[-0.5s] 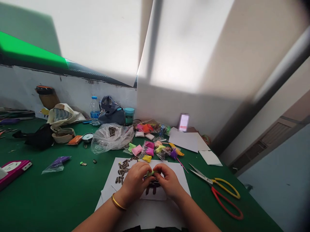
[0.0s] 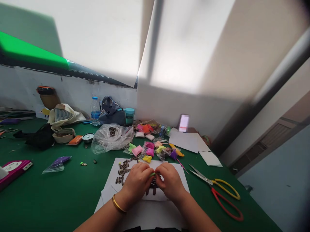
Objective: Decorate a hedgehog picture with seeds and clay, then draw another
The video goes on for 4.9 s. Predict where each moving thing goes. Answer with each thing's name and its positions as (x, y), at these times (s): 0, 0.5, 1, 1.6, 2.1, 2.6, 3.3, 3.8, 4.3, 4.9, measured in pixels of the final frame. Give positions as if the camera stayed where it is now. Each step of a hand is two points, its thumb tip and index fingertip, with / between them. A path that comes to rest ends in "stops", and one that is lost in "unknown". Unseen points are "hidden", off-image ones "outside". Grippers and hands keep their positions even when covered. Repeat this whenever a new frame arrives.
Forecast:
light green clay lump: (152, 175) hidden hidden hidden hidden (133, 167) stops
left hand: (152, 175)/(154, 174) (142, 162)/(145, 159) (139, 161)/(142, 157) (135, 166)/(139, 164) (145, 167)/(147, 164) (151, 173)/(155, 170) (150, 170)/(153, 174) (153, 175)/(152, 174) (152, 172)/(152, 171) (149, 171)/(153, 167)
right hand: (158, 174)/(155, 176) (166, 163)/(165, 161) (166, 163)/(164, 158) (165, 164)/(163, 165) (162, 169)/(158, 167) (155, 176)/(155, 172) (159, 174)/(156, 170) stops

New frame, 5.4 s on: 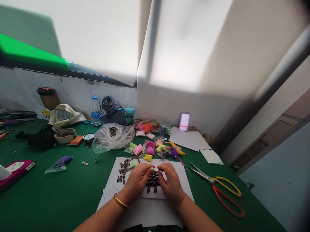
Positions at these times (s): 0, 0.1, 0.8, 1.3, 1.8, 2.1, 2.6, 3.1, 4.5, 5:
tiny green clay piece: hidden hidden hidden hidden (156, 170) (156, 170) (156, 170) hidden hidden (149, 172)
left hand: (151, 170)/(155, 168) (151, 169)/(155, 167) (150, 166)/(149, 169) (153, 171)/(152, 177) (142, 170)/(147, 169) (145, 175)/(151, 172) (143, 173)/(149, 173) (142, 173)/(150, 164) (142, 173)/(150, 165) (141, 170)/(147, 164)
right hand: (161, 172)/(157, 169) (161, 172)/(157, 169) (161, 172)/(157, 168) (154, 175)/(151, 168) (158, 172)/(156, 168) (157, 171)/(155, 170) (158, 171)/(155, 169) (155, 171)/(152, 170) (150, 170)/(148, 174) (158, 165)/(154, 168)

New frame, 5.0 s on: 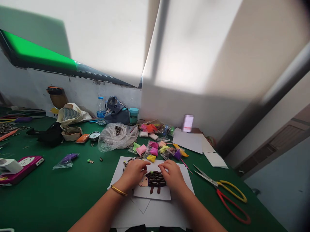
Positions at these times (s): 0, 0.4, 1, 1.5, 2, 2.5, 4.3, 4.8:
light green clay lump: hidden (136, 164) (153, 171) (155, 172) (149, 168) hidden hidden (136, 161)
left hand: (144, 170)/(150, 165) (137, 165)/(140, 161) (155, 174)/(154, 172) (155, 174)/(154, 172) (149, 168)/(150, 166) (140, 163)/(142, 161) (142, 143)/(161, 142) (144, 147)/(161, 145)
right hand: (161, 166)/(157, 168) (165, 164)/(162, 167) (154, 173)/(152, 169) (157, 171)/(155, 171) (167, 164)/(165, 163) (169, 161)/(166, 163) (138, 210)/(141, 158) (140, 222)/(138, 166)

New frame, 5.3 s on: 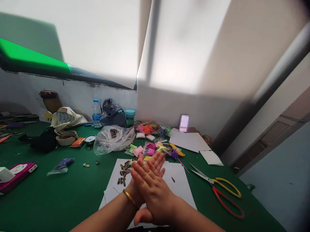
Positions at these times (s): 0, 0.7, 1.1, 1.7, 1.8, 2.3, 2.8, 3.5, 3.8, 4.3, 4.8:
small green clay ball: hidden hidden hidden (155, 172) (155, 172) (153, 172) (155, 172) (158, 172) (160, 172) (152, 179) (152, 181)
left hand: (139, 151)/(155, 145) (138, 151)/(156, 149) (138, 151)/(156, 151) (156, 169)/(159, 180) (157, 170)/(159, 180) (154, 170)/(154, 179) (155, 173)/(153, 180) (155, 171)/(151, 179) (141, 159)/(141, 166) stops
right hand: (133, 229)/(132, 171) (144, 201)/(145, 161) (145, 185)/(144, 162) (157, 173)/(155, 163) (155, 174)/(153, 164) (154, 175)/(153, 174) (152, 178)/(151, 176) (155, 175)/(152, 173) (163, 173)/(159, 171) (155, 181)/(153, 180) (154, 181)/(154, 181)

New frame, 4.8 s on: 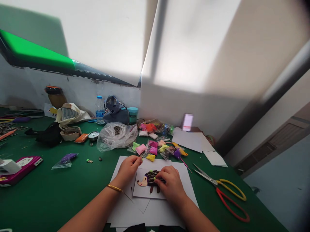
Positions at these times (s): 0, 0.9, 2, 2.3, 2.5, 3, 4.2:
left hand: (142, 157)/(142, 164) (142, 158)/(142, 165) (141, 157)/(141, 164) (141, 157)/(141, 164) (140, 157)/(140, 162) (135, 161)/(137, 161) (129, 155)/(131, 159)
right hand: (157, 179)/(156, 179) (157, 179)/(156, 180) (157, 179)/(155, 179) (157, 179)/(154, 179) (157, 178)/(154, 178) (161, 174)/(157, 174) (171, 171)/(165, 163)

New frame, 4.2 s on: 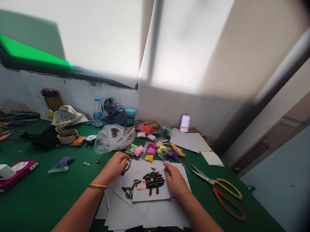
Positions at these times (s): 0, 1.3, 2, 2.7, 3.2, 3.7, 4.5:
light green clay lump: (127, 162) hidden hidden hidden hidden (148, 163) (152, 170)
left hand: (127, 157)/(129, 161) (133, 184)/(134, 185) (126, 190)/(128, 189) (130, 171)/(131, 174) (146, 158)/(142, 165) (151, 163)/(151, 155) (154, 171)/(151, 172)
right hand: (169, 172)/(163, 164) (168, 172)/(161, 167) (167, 172)/(162, 167) (168, 171)/(162, 167) (155, 170)/(154, 169) (152, 167)/(149, 162) (152, 174)/(150, 168)

